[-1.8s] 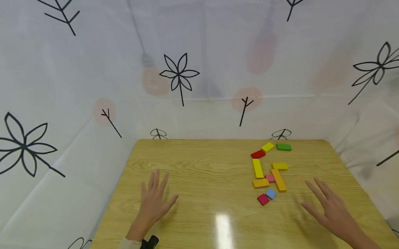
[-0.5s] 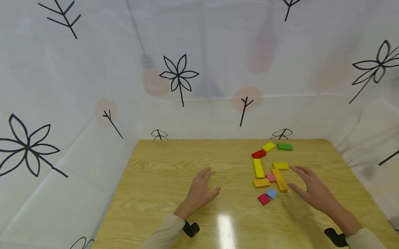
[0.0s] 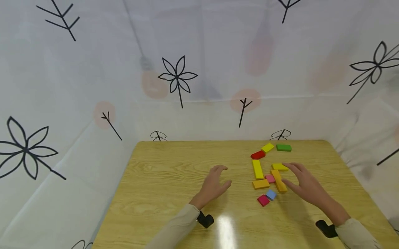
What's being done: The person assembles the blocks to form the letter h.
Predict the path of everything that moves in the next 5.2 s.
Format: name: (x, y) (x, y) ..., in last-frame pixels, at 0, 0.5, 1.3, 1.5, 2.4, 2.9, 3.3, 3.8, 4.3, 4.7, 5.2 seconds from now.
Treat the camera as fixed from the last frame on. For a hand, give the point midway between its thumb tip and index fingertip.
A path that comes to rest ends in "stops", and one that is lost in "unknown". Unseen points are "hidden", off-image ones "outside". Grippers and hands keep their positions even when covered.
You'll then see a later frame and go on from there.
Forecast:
long yellow block: (257, 169) (257, 169) (257, 169) (257, 169) (259, 168) (252, 164) (241, 167) (226, 183) (208, 201) (203, 211) (202, 219)
left hand: (236, 176) (250, 171) (270, 171) (267, 171) (269, 170) (259, 168) (249, 172) (233, 187) (216, 206) (211, 215) (209, 219)
right hand: (288, 173) (282, 170) (280, 169) (280, 169) (282, 180) stops

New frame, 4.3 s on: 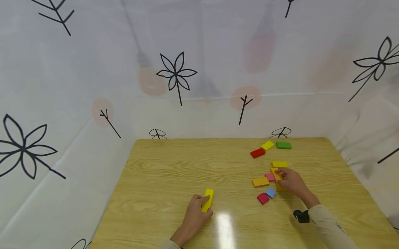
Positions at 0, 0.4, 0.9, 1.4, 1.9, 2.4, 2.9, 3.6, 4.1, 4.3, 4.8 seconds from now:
long yellow block: (208, 200) (202, 209) (202, 217) stops
long orange block: (277, 177) (277, 177) (277, 177) (278, 180) (279, 180) (278, 180) (278, 178) (259, 176) (244, 177) (240, 178) (230, 180)
left hand: (216, 204) (210, 213) (209, 217) stops
right hand: (283, 178) (283, 178) (282, 178) (283, 186) (283, 184) (282, 183) (282, 180) (263, 178) (249, 179) (244, 180) (234, 181)

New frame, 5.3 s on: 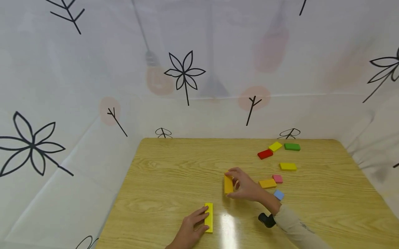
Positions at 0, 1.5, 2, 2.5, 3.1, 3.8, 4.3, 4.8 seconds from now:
long orange block: (228, 184) (211, 191) stops
left hand: (215, 221) (215, 221) (215, 221) (214, 221) (215, 219) (218, 208) stops
right hand: (231, 186) (214, 192) (212, 194) (212, 194) (214, 197) (228, 186) (249, 176) (267, 171)

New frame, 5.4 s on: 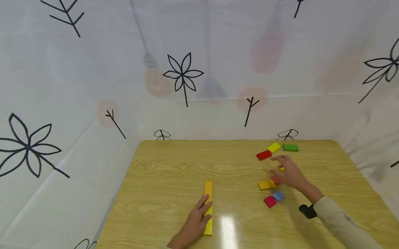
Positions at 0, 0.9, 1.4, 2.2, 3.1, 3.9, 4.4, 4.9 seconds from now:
short yellow block: (282, 169) (282, 169) (284, 167) (264, 162) (237, 169) (226, 171) (219, 172) (215, 173)
right hand: (276, 165) (290, 167) (289, 168) (269, 162) (242, 170) (230, 172) (223, 174) (219, 174)

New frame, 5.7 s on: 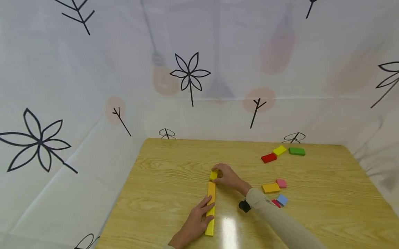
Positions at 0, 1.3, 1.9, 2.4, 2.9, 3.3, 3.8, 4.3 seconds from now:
right hand: (218, 176) (218, 178) (236, 170) (253, 164) (263, 160) (270, 156) (271, 159) (272, 162)

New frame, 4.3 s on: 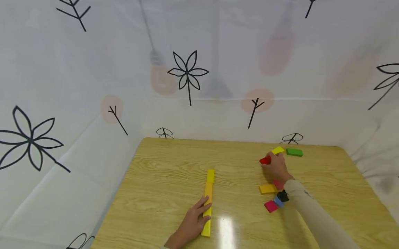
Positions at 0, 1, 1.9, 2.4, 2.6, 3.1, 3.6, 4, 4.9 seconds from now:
red rectangular block: (265, 160) (258, 158) (243, 155) (236, 156) (232, 157) (224, 158) (215, 160) (212, 163) (212, 163)
right hand: (270, 163) (263, 159) (249, 158) (242, 159) (238, 159) (229, 161) (221, 163) (217, 166) (226, 164)

